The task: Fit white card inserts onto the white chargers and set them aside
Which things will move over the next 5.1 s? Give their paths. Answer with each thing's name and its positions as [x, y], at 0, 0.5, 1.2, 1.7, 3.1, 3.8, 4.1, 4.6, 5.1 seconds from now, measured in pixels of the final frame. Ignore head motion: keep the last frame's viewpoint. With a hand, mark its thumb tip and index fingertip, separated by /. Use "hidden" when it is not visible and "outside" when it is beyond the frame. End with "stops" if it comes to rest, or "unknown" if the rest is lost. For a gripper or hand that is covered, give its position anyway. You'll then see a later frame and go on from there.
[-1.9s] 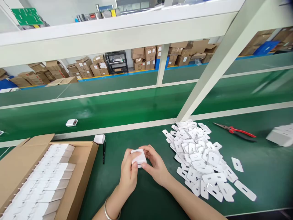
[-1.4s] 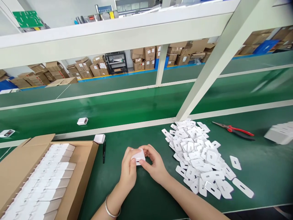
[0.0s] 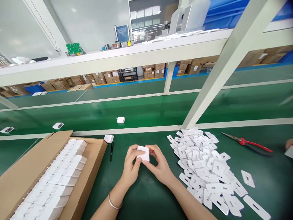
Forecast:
white charger: [143, 153] [142, 154] [85, 151] [85, 153] hidden hidden hidden hidden hidden
white charger: [58, 125] [58, 125] [58, 125] [58, 125] [140, 145] [142, 154] [139, 152] [133, 156] [116, 162]
white slotted insert: hidden hidden [169, 138] [154, 147] [157, 148] [151, 154] [151, 150] hidden hidden
left hand: [140, 158]/[144, 154] [135, 150]/[143, 142] [89, 150]/[87, 147] [86, 154]/[84, 149] [133, 141]/[141, 142] [137, 152]/[144, 152] [134, 150]/[141, 150] [129, 155]/[138, 156] [118, 154]/[132, 158]
right hand: [145, 161]/[146, 148] [145, 160]/[145, 148] [166, 147]/[170, 138] [162, 151]/[153, 147] [159, 152]/[156, 145] [153, 157]/[154, 149] [153, 154]/[151, 149] [146, 159]/[141, 157] [114, 156]/[113, 156]

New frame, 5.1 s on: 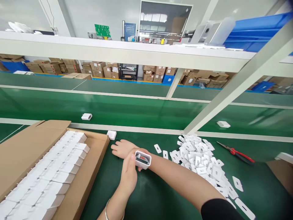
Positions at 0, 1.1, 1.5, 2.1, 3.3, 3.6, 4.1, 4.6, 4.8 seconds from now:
white charger: [142, 160] [149, 164] [148, 164] [148, 164] [149, 170] [149, 170] [148, 169] [148, 168] [149, 167]
black tweezers: hidden [180, 168] [178, 170] [179, 170] [184, 171] [183, 170] [183, 171] [184, 174] [184, 174]
left hand: [133, 152]/[146, 157] [143, 165]/[149, 162] [143, 168]/[148, 162] [143, 168]/[148, 161] [146, 176]/[149, 165] [145, 176]/[149, 165] [145, 175]/[149, 165] [144, 172]/[148, 164] [144, 171]/[148, 164]
right hand: [117, 154]/[117, 154] [164, 169]/[161, 165] [160, 172]/[158, 166] [161, 173]/[159, 166] [167, 176]/[162, 169] [167, 175]/[161, 169] stops

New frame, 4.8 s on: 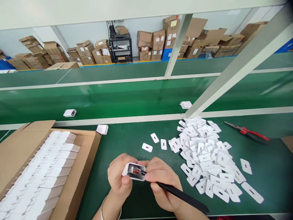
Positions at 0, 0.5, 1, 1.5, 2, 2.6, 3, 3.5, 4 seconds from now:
white charger: [135, 172] [135, 170] [135, 165] [129, 164] [113, 166] [119, 159] [130, 150] [135, 154] [139, 151]
white charger: [70, 113] [70, 113] [70, 113] [70, 113] [70, 113] [129, 136] [139, 136] stops
black tweezers: [176, 193] [174, 192] [167, 198] [160, 154] [102, 148] stops
white slotted insert: [147, 147] [147, 147] [147, 147] [147, 147] [147, 147] [147, 147] [147, 151] [136, 154] [140, 154]
left hand: [126, 181]/[137, 165] [125, 177]/[137, 164] [128, 169]/[137, 161] [117, 167]/[130, 158] [94, 171]/[117, 158] [106, 153]/[122, 151] [120, 147]/[131, 144] [128, 150]/[138, 148] [132, 154]/[141, 143]
right hand: [153, 186]/[144, 180] [152, 185]/[143, 178] [150, 183]/[139, 178] [150, 149]/[144, 145] [115, 128]/[109, 119] [135, 137]/[132, 126] [149, 152]/[149, 150] [139, 159]/[132, 151] [143, 153]/[141, 142]

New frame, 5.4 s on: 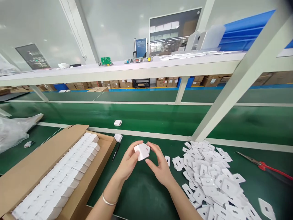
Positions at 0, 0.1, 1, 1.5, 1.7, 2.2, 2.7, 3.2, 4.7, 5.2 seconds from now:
white charger: [142, 152] [133, 148] hidden hidden hidden hidden hidden hidden hidden hidden
white charger: [118, 123] [118, 123] [118, 123] [146, 120] [145, 125] [147, 143] [148, 143] [148, 142] [147, 141] [132, 134]
white slotted insert: hidden hidden [160, 152] [162, 148] [162, 150] [151, 150] [147, 152] [147, 153] hidden hidden
left hand: [139, 150]/[142, 141] [133, 146]/[133, 139] [128, 127]/[128, 122] [142, 121]/[143, 121] [134, 126]/[141, 127] [139, 147]/[147, 152] [144, 150]/[149, 153] [143, 154]/[148, 148] [136, 146]/[144, 140] [126, 134]/[124, 126]
right hand: [147, 158]/[147, 143] [150, 153]/[151, 143] [160, 155]/[161, 153] [164, 150]/[162, 148] [164, 153]/[163, 150] [153, 156]/[148, 147] [149, 159]/[142, 149] [148, 153]/[147, 149] [150, 153]/[149, 145] [152, 153]/[149, 144]

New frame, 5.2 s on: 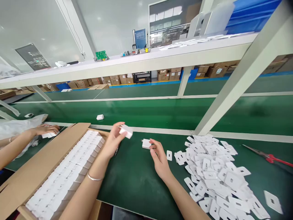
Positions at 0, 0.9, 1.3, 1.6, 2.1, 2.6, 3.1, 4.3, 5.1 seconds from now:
white charger: [126, 131] [105, 137] [102, 136] hidden hidden hidden hidden hidden hidden
white charger: [100, 117] [100, 117] [100, 117] [100, 117] [134, 117] [133, 127] [139, 133] [145, 135] [146, 138]
white slotted insert: [169, 155] [169, 155] [169, 155] [169, 154] [168, 152] [162, 148] [159, 145] [152, 142] [147, 148]
left hand: [126, 131]/[123, 123] [108, 137]/[98, 132] [105, 136]/[95, 128] [119, 122]/[117, 113] [134, 121]/[132, 118] [139, 138]/[133, 128] [144, 146]/[137, 137] [142, 144]/[148, 140] [143, 148]/[149, 144]
right hand: [152, 149]/[150, 141] [153, 146]/[152, 144] [153, 148]/[152, 144] [166, 153]/[165, 146] [170, 157]/[167, 149] [159, 151]/[165, 149] [156, 147]/[161, 143] [155, 146]/[154, 142] [149, 147]/[147, 142]

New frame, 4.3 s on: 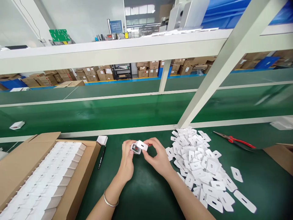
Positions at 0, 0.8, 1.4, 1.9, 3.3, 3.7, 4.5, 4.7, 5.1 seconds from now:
white charger: [135, 145] [135, 145] [135, 145] [135, 145] [135, 145] [135, 145] [137, 147] [140, 153] [136, 154]
white charger: [136, 149] [137, 154] [137, 152] [140, 153] outside hidden hidden hidden hidden
white slotted insert: [142, 145] [137, 155] [137, 153] [139, 154] hidden hidden hidden hidden hidden
white slotted insert: hidden hidden hidden hidden hidden hidden [153, 149] [148, 154] [145, 155]
left hand: [131, 150]/[137, 144] [132, 155]/[138, 149] [132, 149]/[139, 148] [134, 148]/[140, 146] outside outside [137, 151]/[141, 141] [139, 155]/[143, 148] [132, 153]/[139, 148]
right hand: [145, 149]/[144, 144] [139, 153]/[135, 146] [147, 148]/[137, 146] [142, 149]/[138, 147] [158, 147]/[162, 141] [151, 157]/[150, 148] [154, 151]/[149, 144] [146, 154]/[141, 149] [148, 156]/[146, 155]

